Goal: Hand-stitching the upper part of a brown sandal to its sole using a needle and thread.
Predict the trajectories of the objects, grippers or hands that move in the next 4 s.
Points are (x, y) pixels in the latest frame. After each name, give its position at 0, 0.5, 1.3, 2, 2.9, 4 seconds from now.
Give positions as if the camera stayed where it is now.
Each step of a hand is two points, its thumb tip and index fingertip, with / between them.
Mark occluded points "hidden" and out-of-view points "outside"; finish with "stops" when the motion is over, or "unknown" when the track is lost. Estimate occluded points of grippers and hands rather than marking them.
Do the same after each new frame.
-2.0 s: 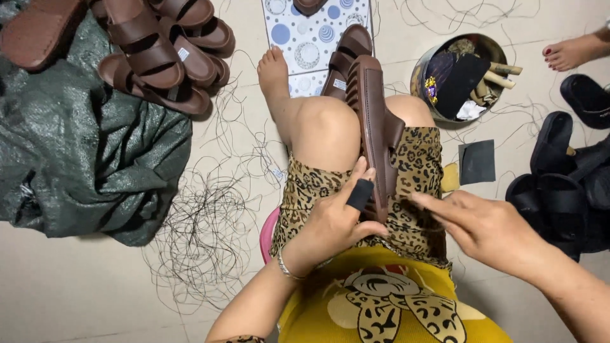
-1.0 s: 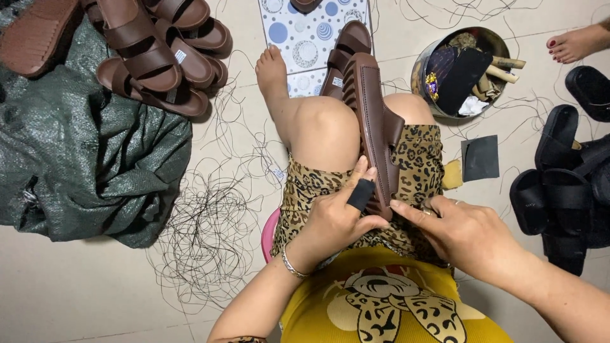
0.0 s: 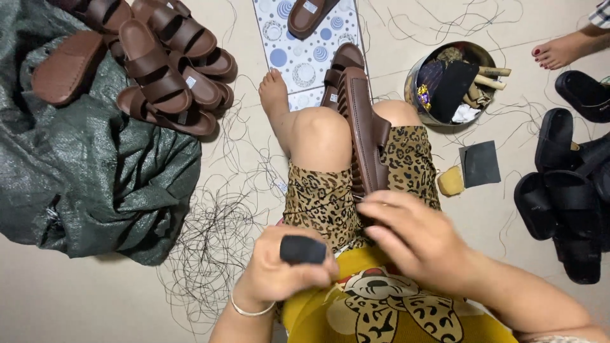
wooden-handled stitching awl: (370, 204) (376, 205) (408, 217) (412, 215) hidden (391, 203)
black stitching thread: (347, 227) (295, 214) (348, 217) (341, 172) hidden hidden
left hand: (334, 280)/(330, 275) (243, 252)/(253, 268) (276, 305)/(280, 311) (348, 212)/(344, 212) (185, 177)/(171, 163) (378, 221)/(352, 164)
right hand: (371, 233)/(362, 206) (380, 226)/(370, 198) (393, 163)/(377, 152) (430, 237)/(410, 212) (509, 177)/(506, 152) (429, 213)/(389, 198)

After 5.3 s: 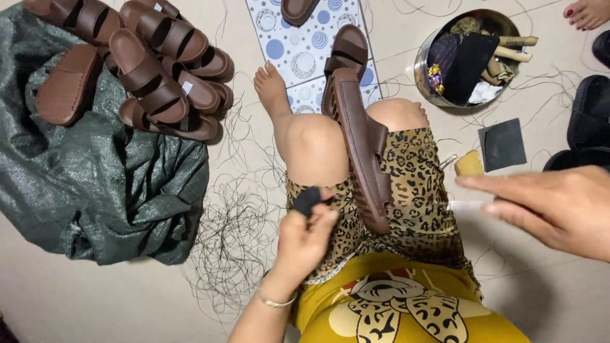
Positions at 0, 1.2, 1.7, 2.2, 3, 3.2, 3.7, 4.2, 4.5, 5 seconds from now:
brown sandal: (361, 150) (361, 150) (361, 150) (361, 150) (356, 143) (353, 139) (354, 138) (361, 144) stops
wooden-handled stitching awl: (486, 202) hidden (418, 228) (403, 220) (385, 210) (385, 208) (379, 201) (392, 207) (492, 191) (417, 217)
black stitching thread: (341, 198) hidden (297, 175) (297, 186) hidden hidden hidden hidden hidden (378, 230)
left hand: (335, 215)/(325, 231) (328, 245)/(319, 266) (253, 159)/(262, 146) (227, 156)/(233, 167) (376, 229)/(346, 174) (377, 224)/(347, 177) (372, 216)/(350, 179) (362, 225)/(362, 216) (330, 216)/(329, 205) (391, 264)/(364, 267)
right hand: (492, 211)/(465, 179) (594, 93)/(582, 97) (410, 251)/(406, 248) (423, 166)/(418, 161) (423, 227)/(382, 202) (417, 231)/(381, 201) (374, 206)/(368, 190) (396, 214)/(385, 197) (468, 206)/(433, 174) (399, 220)/(381, 224)

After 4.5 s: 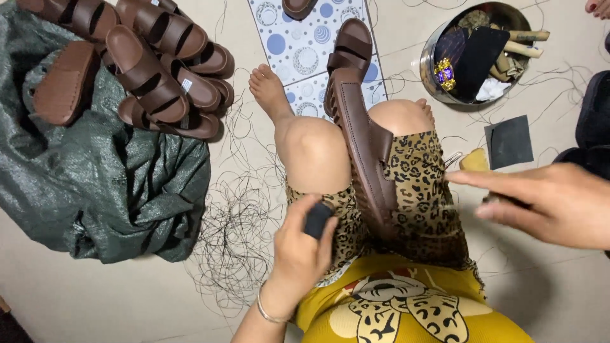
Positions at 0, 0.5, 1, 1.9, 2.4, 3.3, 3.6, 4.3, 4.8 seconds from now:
wooden-handled stitching awl: (500, 200) (421, 227) (435, 200) (457, 156) (387, 208) (385, 203) (391, 208) (427, 207) (419, 203)
black stitching thread: hidden (383, 239) hidden hidden hidden (355, 208) (365, 214) (387, 225) (385, 219)
left hand: (334, 223)/(333, 212) (395, 274)/(368, 275) (348, 262)/(354, 270) (214, 173)/(210, 165) (373, 234)/(344, 177) (341, 234)/(341, 222) (356, 220)/(359, 206) (401, 250)/(368, 267) (396, 236)/(376, 255)
right hand: (475, 214)/(440, 180) (404, 229)/(386, 232) unknown

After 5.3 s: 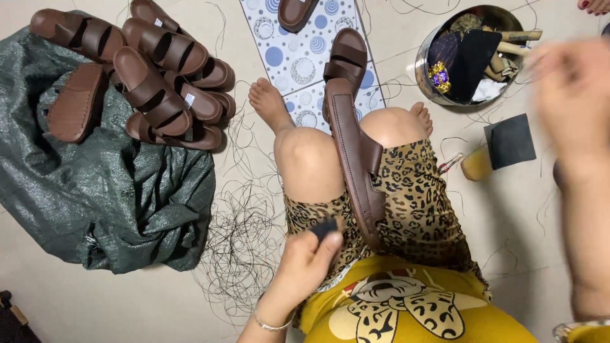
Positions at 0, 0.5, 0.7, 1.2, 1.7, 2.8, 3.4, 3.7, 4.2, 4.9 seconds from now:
brown sandal: (356, 160) (356, 160) (356, 160) (356, 160) (356, 160) (355, 201) (377, 232) (375, 232) (375, 231) (369, 220)
wooden-handled stitching awl: (410, 217) (408, 226) (407, 230) (401, 233) hidden (482, 258) (417, 249) (406, 257) (389, 271) (383, 271)
left hand: (339, 239)/(333, 251) (299, 250)/(311, 259) (325, 235)/(330, 207) (337, 238)/(313, 231) (320, 320)/(305, 333) (367, 246)/(335, 217) (398, 294)/(367, 249) (353, 282)/(335, 239) (377, 303)/(361, 234) (383, 291)/(343, 227)
right hand: (535, 70)/(529, 64) (406, 241)/(387, 203) (407, 243)/(389, 220) (394, 250)/(391, 241) (393, 179)/(398, 211) (450, 250)/(437, 231) (395, 246)/(389, 231) (447, 268)/(438, 241) (414, 287)/(390, 268) (382, 274)/(386, 262)

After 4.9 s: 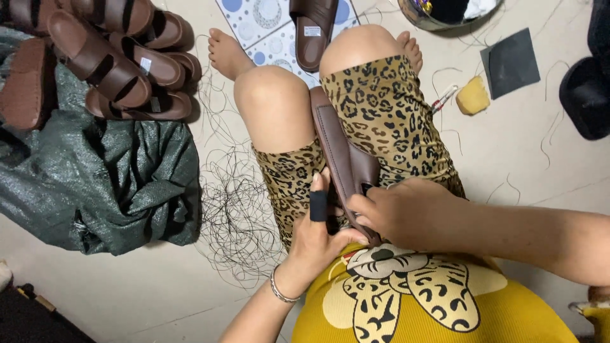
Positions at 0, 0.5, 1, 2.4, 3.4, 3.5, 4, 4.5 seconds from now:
wooden-handled stitching awl: (364, 217) (365, 218) (421, 209) hidden hidden hidden (373, 213) (363, 212)
left hand: (366, 238)/(316, 175) (340, 230)/(338, 224) (272, 216)/(266, 206) (327, 258)/(317, 271) (212, 179)/(208, 169) (279, 199)/(271, 177) (360, 243)/(322, 172) (353, 231)/(315, 187)
right hand: (362, 220)/(367, 207) (376, 223)/(365, 204) (404, 222)/(391, 211) unknown

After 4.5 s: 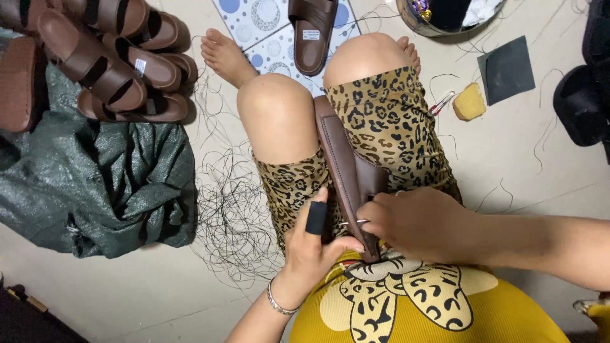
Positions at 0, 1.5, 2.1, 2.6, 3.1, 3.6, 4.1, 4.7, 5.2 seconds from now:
wooden-handled stitching awl: (366, 222) (374, 240) hidden hidden (371, 216) (363, 215) (368, 214) (406, 208) (392, 225)
black stitching thread: hidden hidden hidden (358, 67) (355, 119) (352, 169) (349, 217) (352, 228) (354, 238)
left hand: (358, 242)/(321, 198) (307, 301)/(318, 277) (297, 193)/(310, 185) (201, 161)/(216, 172) (356, 244)/(328, 177) (361, 238)/(318, 180) (340, 229)/(335, 237) (335, 240)/(328, 244) (364, 278)/(353, 272)
right hand: (383, 229)/(383, 231) (361, 227)/(356, 230) (408, 231)/(398, 213) (437, 149)/(433, 151) (417, 222)/(371, 211) (382, 225)/(371, 212) (406, 231)/(368, 204) (374, 222)/(371, 219) (362, 236)/(356, 240)

